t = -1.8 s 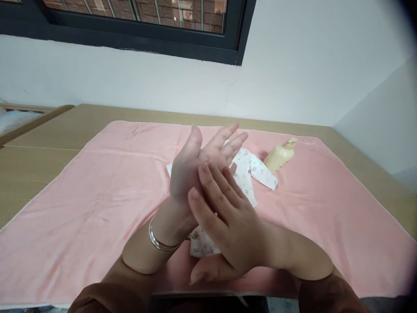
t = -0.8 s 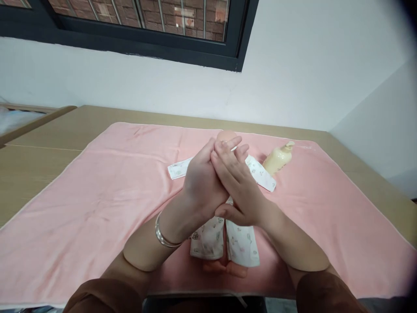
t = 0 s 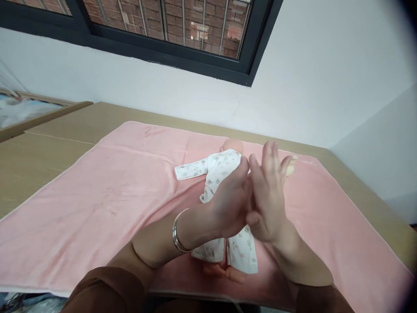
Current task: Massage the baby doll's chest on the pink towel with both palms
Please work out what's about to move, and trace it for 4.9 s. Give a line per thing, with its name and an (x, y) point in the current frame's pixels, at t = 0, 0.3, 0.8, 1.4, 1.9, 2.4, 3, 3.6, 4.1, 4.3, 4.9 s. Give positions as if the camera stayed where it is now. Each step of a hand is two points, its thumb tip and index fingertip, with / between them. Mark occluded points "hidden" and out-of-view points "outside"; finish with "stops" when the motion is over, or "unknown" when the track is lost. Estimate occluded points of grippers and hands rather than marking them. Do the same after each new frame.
baby doll in white patterned pajamas: (218, 178) (218, 178) (218, 178) (229, 195) stops
right hand: (237, 225)/(252, 160) (218, 215)/(228, 163) (236, 193)/(249, 146) (238, 160)/(236, 158) (232, 167)/(229, 165) (227, 168)/(228, 159) (229, 166)/(227, 156) (230, 164)/(228, 155) (237, 163)/(238, 158) stops

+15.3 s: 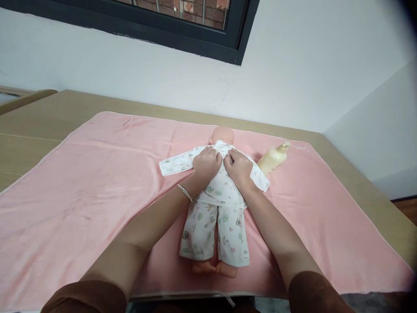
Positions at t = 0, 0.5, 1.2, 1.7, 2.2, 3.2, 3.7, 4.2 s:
left hand: (216, 153)/(216, 156) (217, 153)/(218, 154) (217, 152)/(221, 150) (215, 153)/(219, 152) (216, 153)/(217, 145) (211, 147)/(217, 146) (211, 147)/(217, 145) (211, 142)/(215, 139)
right hand: (229, 155)/(226, 151) (228, 155)/(225, 148) (228, 155)/(223, 147) (230, 155)/(226, 148) (232, 152)/(228, 147) (222, 153)/(218, 147) (220, 156)/(217, 147) (280, 129)/(263, 132)

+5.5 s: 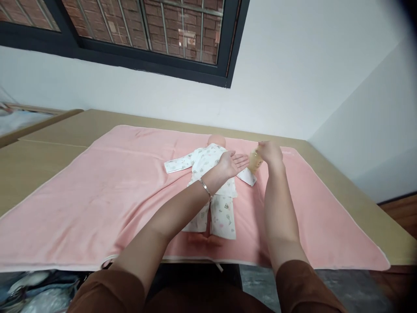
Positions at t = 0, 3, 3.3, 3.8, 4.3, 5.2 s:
baby doll in white patterned pajamas: (212, 196) (212, 196) (212, 196) (211, 183) stops
left hand: (236, 153)/(242, 154) (205, 140)/(212, 135) (181, 118)/(202, 116) (205, 145)/(211, 147) stops
right hand: (260, 151)/(258, 144) (185, 177)/(196, 139) (214, 146)/(214, 135) (214, 156)/(213, 152) (214, 162)/(213, 155) (212, 157)/(210, 151)

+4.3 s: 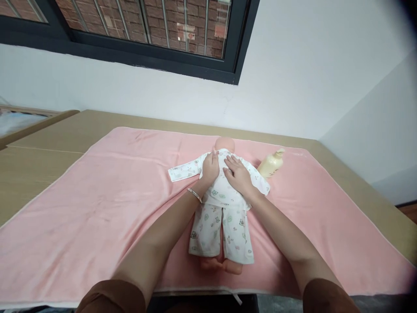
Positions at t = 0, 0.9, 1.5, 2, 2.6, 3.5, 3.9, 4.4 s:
left hand: (214, 151)/(220, 152) (213, 152)/(219, 153) (219, 159)/(220, 154) stops
right hand: (224, 169)/(222, 160) (221, 163)/(219, 156) (228, 161)/(228, 156) (227, 162)/(228, 153) (228, 162)/(229, 154) (228, 162)/(230, 155) (228, 162)/(228, 153) (228, 162)/(227, 157)

